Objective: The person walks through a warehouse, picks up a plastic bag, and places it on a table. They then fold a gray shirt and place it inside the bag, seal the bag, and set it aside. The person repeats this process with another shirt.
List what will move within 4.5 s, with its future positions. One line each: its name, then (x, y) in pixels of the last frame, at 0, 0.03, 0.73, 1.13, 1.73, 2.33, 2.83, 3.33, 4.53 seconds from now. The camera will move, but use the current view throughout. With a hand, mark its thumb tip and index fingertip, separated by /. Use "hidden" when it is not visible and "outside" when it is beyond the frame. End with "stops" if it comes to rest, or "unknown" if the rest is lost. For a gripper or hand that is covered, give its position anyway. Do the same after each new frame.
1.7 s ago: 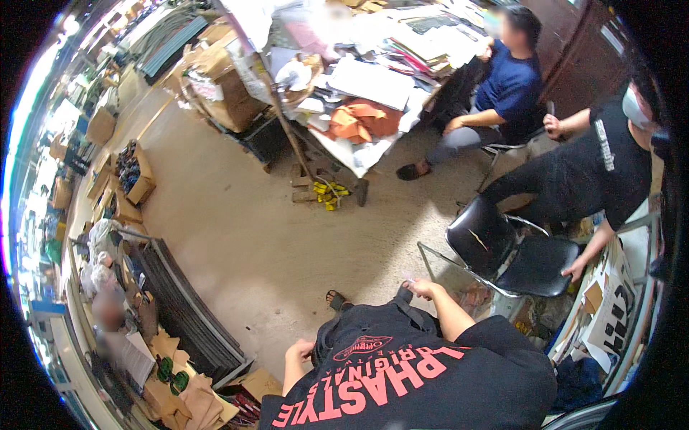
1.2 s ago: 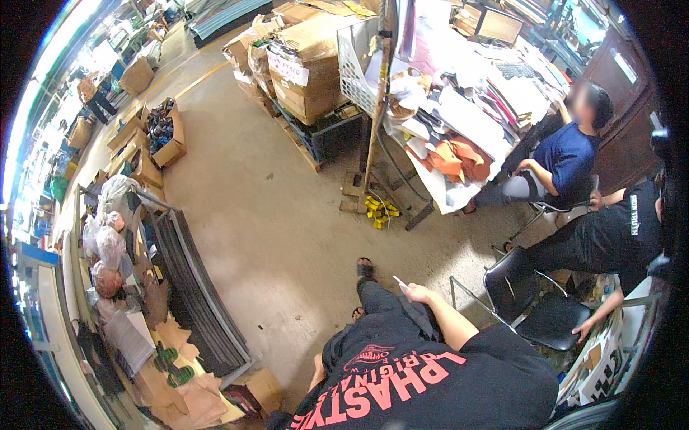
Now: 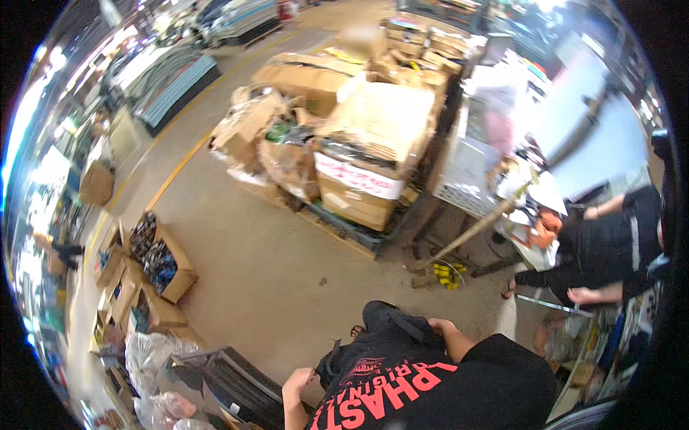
pink pen: hidden hidden (177, 251) (131, 218) (124, 155) (96, 165) (86, 192) (94, 185) (73, 202)
flat gray phone: hidden hidden (181, 253) (130, 222) (122, 166) (98, 169) (89, 191) (98, 179) (78, 194)
left hand: (314, 371)/(317, 373) (308, 366)/(311, 368) (175, 248)/(176, 252) (126, 221)/(128, 224) (121, 171)/(122, 173) (95, 173)/(98, 176) (87, 189)/(90, 198) (96, 177)/(98, 182) (79, 189)/(78, 197)
right hand: (419, 328)/(424, 335) (412, 324)/(417, 331) (183, 252)/(182, 251) (134, 217)/(136, 217) (123, 159)/(126, 160) (98, 165)/(98, 165) (88, 185)/(88, 187) (95, 179)/(95, 181) (75, 197)/(77, 197)

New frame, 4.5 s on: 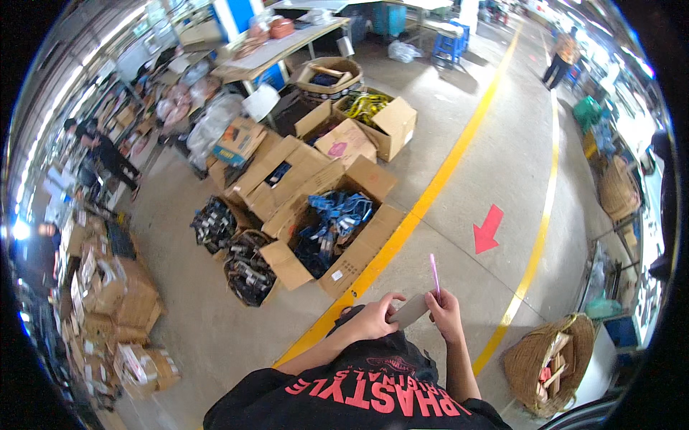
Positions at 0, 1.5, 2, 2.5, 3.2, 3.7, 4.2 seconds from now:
pink pen: (435, 276) (499, 82) (515, 68) (529, 60) (545, 56) (548, 51) (562, 59)
flat gray phone: (410, 311) (496, 91) (509, 71) (524, 61) (540, 56) (546, 52) (558, 56)
left hand: (398, 326)/(401, 300) (488, 91)/(482, 86) (502, 68)/(502, 68) (520, 61)/(519, 60) (536, 55)/(537, 56) (544, 50)/(543, 50) (559, 56)/(560, 58)
right hand: (426, 295)/(426, 299) (502, 87)/(503, 91) (513, 68)/(513, 73) (528, 60)/(528, 64) (543, 56)/(544, 56) (549, 53)/(549, 54) (563, 60)/(562, 61)

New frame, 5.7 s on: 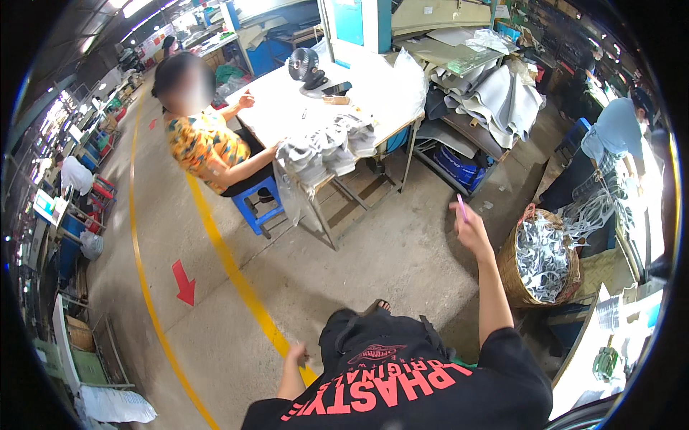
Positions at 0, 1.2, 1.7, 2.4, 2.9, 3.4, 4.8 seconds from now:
pink pen: (463, 209) hidden hidden (215, 177) hidden hidden hidden
clear plastic bag with blue writing: hidden (418, 98) (377, 102) (208, 247) (133, 163) (136, 144) (140, 113)
clear plastic bag with white labels: hidden (415, 99) (371, 106) (203, 264) (155, 288) (125, 245) (126, 125)
plain clear plastic bag: hidden hidden hidden hidden (123, 267) (93, 251) (112, 141)
left hand: (304, 341)/(307, 345) (343, 266)/(347, 269) (334, 264)/(332, 265) (206, 302)/(206, 298) (144, 312)/(145, 311) (112, 254)/(115, 253) (115, 135)/(114, 137)
right hand: (456, 211)/(452, 208) (445, 112)/(446, 107) (416, 109)/(410, 102) (217, 203)/(210, 200) (144, 180)/(143, 180) (141, 155)/(144, 156) (140, 112)/(141, 115)

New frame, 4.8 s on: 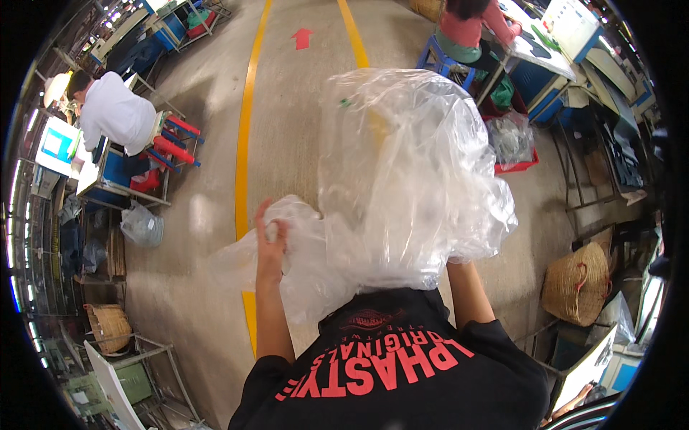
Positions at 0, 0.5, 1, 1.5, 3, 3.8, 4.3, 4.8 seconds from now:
pink pen: hidden (324, 47) outside outside outside outside outside outside
clear plastic bag with blue writing: (431, 188) (297, 74) (275, 11) outside outside outside outside outside
clear plastic bag with white labels: (361, 204) (256, 93) (186, 57) (209, 20) outside outside outside (184, 0)
plain clear plastic bag: (280, 258) (240, 114) (171, 69) (205, 25) (186, 3) (186, 4) outside (177, 7)
left hand: (292, 227)/(274, 207) (217, 109)/(218, 111) (191, 64)/(189, 63) (221, 15)/(219, 16) (180, 4)/(182, 4) (180, 5)/(181, 7) outside/(178, 0) (184, 3)/(184, 4)
right hand: (447, 207)/(431, 193) (328, 70)/(323, 72) outside outside outside outside outside outside

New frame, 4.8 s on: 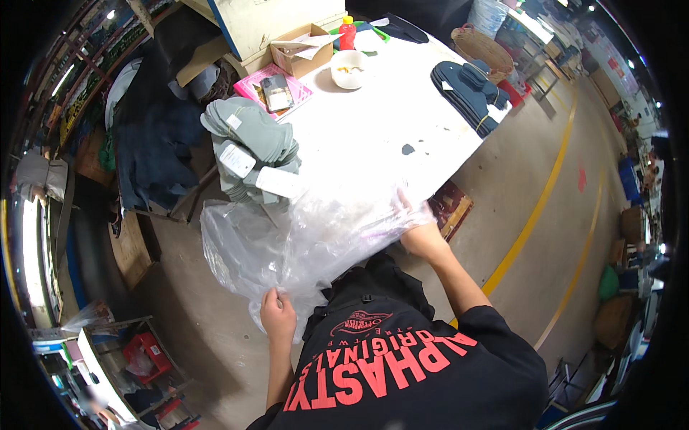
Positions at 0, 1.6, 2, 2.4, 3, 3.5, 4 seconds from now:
pink pen: (385, 228) hidden (410, 224) (387, 198) (389, 167) (390, 144) (371, 147)
clear plastic bag with blue writing: (366, 215) (378, 192) (397, 187) (399, 175) (482, 52) (416, 138) (400, 141)
clear plastic bag with white labels: (312, 236) (334, 249) (335, 235) (366, 205) (359, 191) (323, 221) (325, 215)
plain clear plastic bag: (253, 258) (305, 265) (298, 278) (297, 276) (299, 274) (326, 289) (337, 293)
left hand: (281, 295)/(279, 297) (348, 246)/(328, 223) (343, 224)/(333, 212) (346, 209)/(334, 205) (321, 216)/(314, 211) (289, 257)/(288, 247) (300, 266)/(285, 258)
right hand: (400, 225)/(392, 201) (378, 227)/(369, 218) (431, 216)/(420, 211) (420, 192)/(406, 193) (489, 77)/(486, 69) (400, 175)/(391, 145) (377, 163)/(375, 154)

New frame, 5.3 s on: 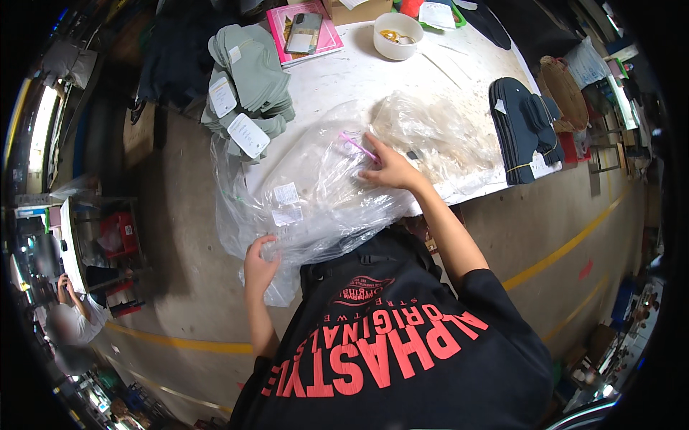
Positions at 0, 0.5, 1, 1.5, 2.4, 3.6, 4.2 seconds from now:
pink pen: (360, 148) (396, 99) (389, 153) hidden hidden hidden hidden
clear plastic bag with white labels: (323, 188) (334, 183) (325, 167) (325, 167) (325, 167) (325, 167) hidden
plain clear plastic bag: (253, 242) (243, 273) (249, 304) (310, 276) (371, 273) (371, 273) hidden
left hand: (277, 256)/(273, 241) (232, 315)/(220, 304) (235, 369)/(226, 365) (329, 327)/(323, 316) (448, 263)/(450, 261) (524, 210)/(520, 214) (569, 162)/(565, 162)
right hand: (362, 173)/(368, 133) (414, 114)/(410, 102) (382, 192)/(374, 173) (431, 256)/(429, 248) (499, 300)/(494, 299) (573, 224)/(567, 225) (585, 229)/(581, 229)

